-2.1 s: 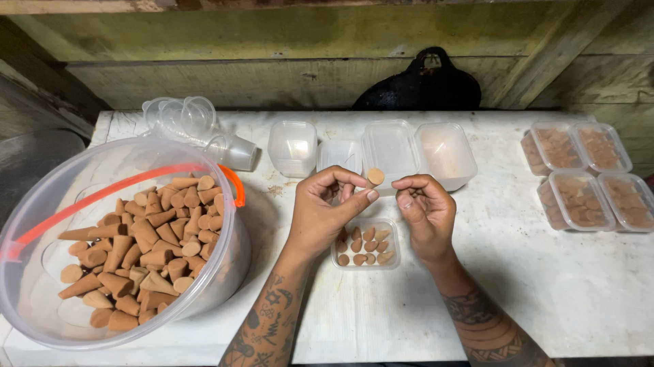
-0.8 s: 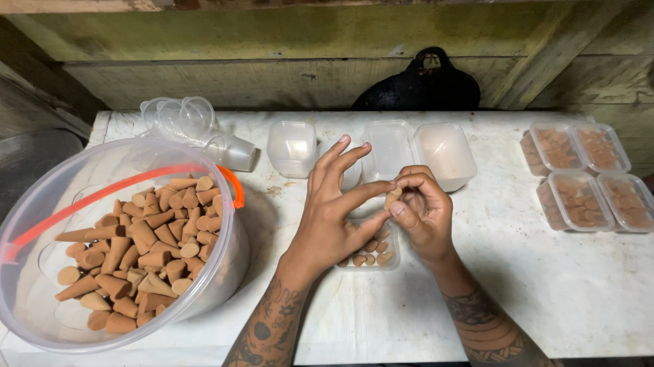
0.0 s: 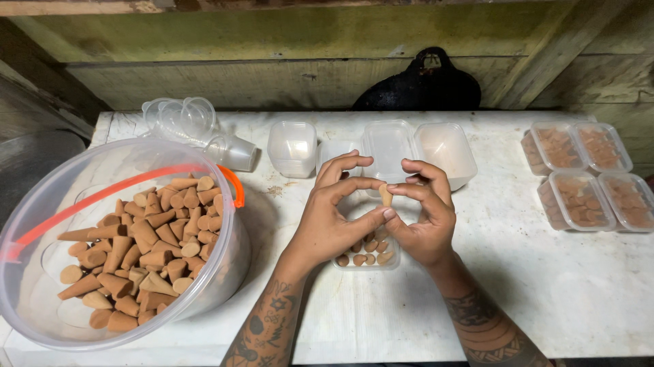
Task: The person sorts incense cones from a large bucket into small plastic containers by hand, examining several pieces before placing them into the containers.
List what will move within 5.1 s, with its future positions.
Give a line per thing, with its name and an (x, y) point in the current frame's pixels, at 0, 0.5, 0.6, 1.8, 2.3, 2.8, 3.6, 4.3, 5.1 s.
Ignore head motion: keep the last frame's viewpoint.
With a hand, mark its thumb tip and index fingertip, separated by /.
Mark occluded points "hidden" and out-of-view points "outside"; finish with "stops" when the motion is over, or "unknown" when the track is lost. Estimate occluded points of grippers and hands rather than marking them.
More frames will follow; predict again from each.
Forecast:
left hand: (390, 215)/(385, 188) (385, 207)/(387, 178) (384, 206)/(387, 182) (373, 199)/(381, 185) (373, 200)/(379, 183) (373, 204)/(377, 189) (370, 197)/(373, 175) (374, 202)/(374, 187) (368, 199)/(370, 183)
right hand: (383, 209)/(390, 189) (395, 193)/(399, 183) (394, 194)/(398, 184) (440, 180)/(377, 175) (459, 182)/(398, 152) (463, 183)/(400, 151) (397, 188)/(392, 181) (441, 179)/(386, 159) (453, 177)/(394, 157)

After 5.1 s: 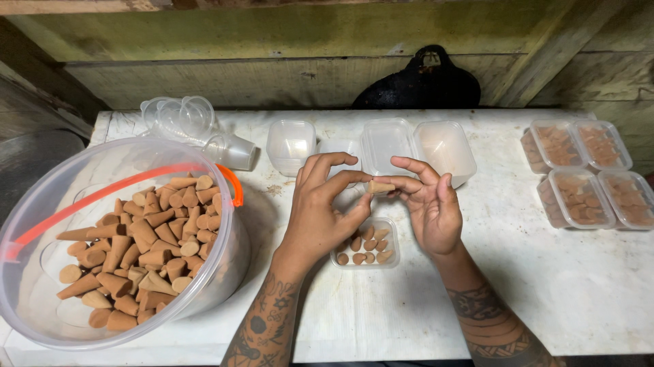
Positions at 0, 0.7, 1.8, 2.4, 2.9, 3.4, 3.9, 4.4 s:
light tan incense cone: (380, 188) (386, 195) (381, 190) (386, 189) (381, 190) (353, 206) (344, 229) (358, 215)
left hand: (367, 198)/(369, 182) (372, 205)/(374, 189) (368, 201)/(368, 186) (374, 201)/(377, 180) (374, 200)/(371, 180) (342, 218)/(348, 202) (346, 243)/(334, 227) (353, 228)/(353, 208)
right hand: (453, 175)/(394, 156) (459, 180)/(401, 154) (391, 196)/(390, 175) (392, 191)/(389, 185) (396, 190)/(392, 184) (386, 193)/(384, 180) (363, 235)/(361, 219) (359, 227)/(356, 219)

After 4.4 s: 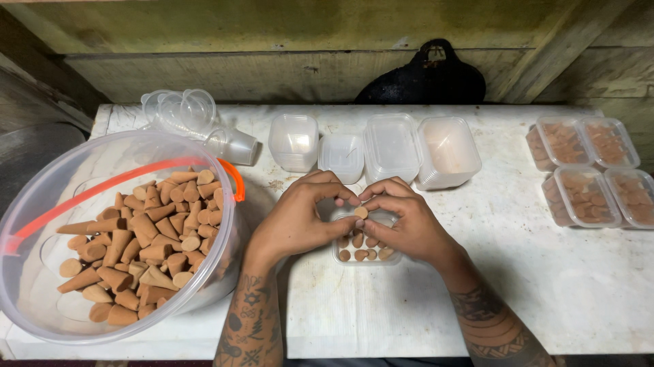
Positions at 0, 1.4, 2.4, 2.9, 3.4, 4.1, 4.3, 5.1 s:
light tan incense cone: (361, 212) (351, 226) stops
left hand: (356, 225)/(356, 205) (343, 235)/(349, 221) (345, 236)/(345, 220) (347, 234)/(344, 219) (352, 188)/(347, 188) (240, 253)/(227, 258) (64, 231)/(49, 239) (75, 231)/(70, 230)
right hand: (362, 224)/(358, 216) (370, 215)/(362, 210) (369, 225)/(364, 224) (379, 227)/(364, 230) (395, 197)/(393, 197) (327, 180)/(325, 182) (183, 194)/(181, 190) (153, 187)/(167, 185)

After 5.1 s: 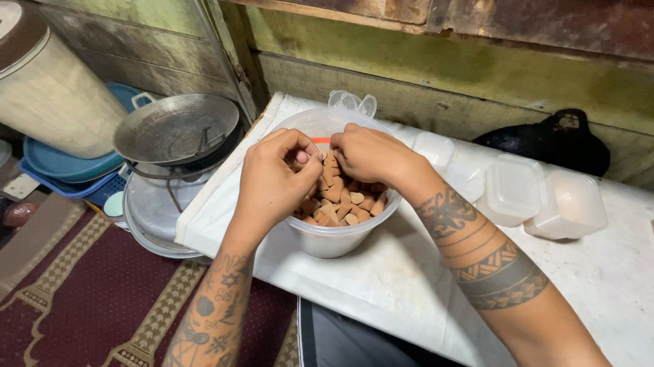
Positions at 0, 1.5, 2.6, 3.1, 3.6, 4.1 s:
orange-brown incense cone: hidden (537, 204) (522, 223) (512, 223) (516, 212) (517, 214)
left hand: (314, 160)/(314, 158) (550, 224)/(554, 185) (523, 237)/(528, 218) (517, 230)/(514, 212) (508, 221)/(509, 205) (510, 224)/(510, 210)
right hand: (340, 153)/(340, 156) (550, 196)/(539, 203) (532, 219)/(525, 229) (528, 220)/(516, 222) (520, 234)/(524, 244) (526, 235)/(532, 235)

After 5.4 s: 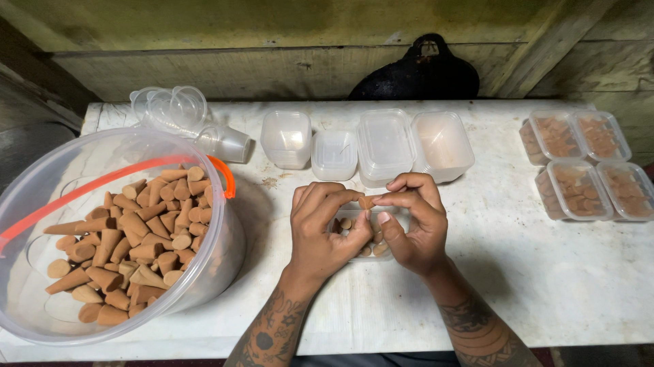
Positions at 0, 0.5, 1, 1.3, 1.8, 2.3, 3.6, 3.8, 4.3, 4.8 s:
left hand: (368, 210)/(362, 197) (367, 209)/(361, 200) (361, 206)/(362, 199) (361, 207)/(364, 200) (363, 208)/(364, 189) (368, 212)/(368, 195) (371, 216)/(366, 192) (369, 216)/(367, 196) (369, 213)/(367, 205) (368, 209)/(365, 215)
right hand: (381, 213)/(377, 202) (383, 212)/(377, 196) (380, 208)/(385, 189) (378, 210)/(382, 199) (386, 207)/(390, 200) (388, 205)/(391, 201) (391, 203)/(391, 201) (391, 202)/(391, 202) (388, 203)/(387, 209) (385, 204)/(385, 217)

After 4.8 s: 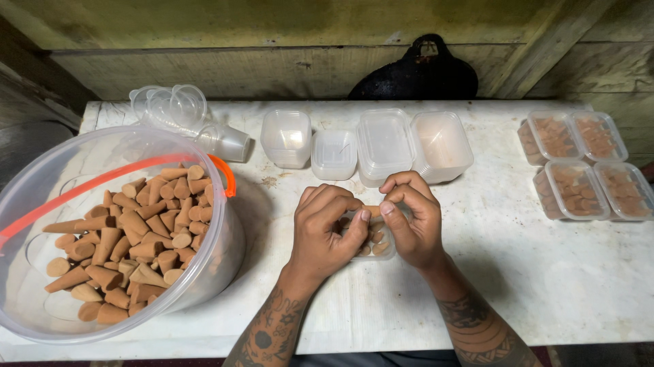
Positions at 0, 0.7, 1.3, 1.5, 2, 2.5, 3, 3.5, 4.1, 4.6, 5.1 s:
orange-brown incense cone: (372, 211) (370, 204) (373, 197) (373, 197) (371, 199) (366, 199) (365, 199) (373, 194) (370, 201) (366, 197) (365, 210)
left hand: (368, 207)/(365, 213) (362, 204)/(365, 202) (360, 201)/(364, 188) (359, 200)/(366, 190) (360, 201)/(363, 191) (359, 201)/(358, 190) (360, 201)/(357, 191) (362, 204)/(361, 187) (365, 205)/(364, 189) (355, 202)/(359, 186) (365, 215)/(364, 204)
right hand: (385, 203)/(385, 216) (383, 202)/(384, 210) (383, 200)/(385, 193) (382, 201)/(386, 193) (379, 204)/(382, 193) (373, 204)/(375, 197) (372, 203)/(375, 196) (387, 197)/(386, 194) (384, 196)/(378, 198) (381, 195)/(375, 190) (389, 188)/(382, 183)

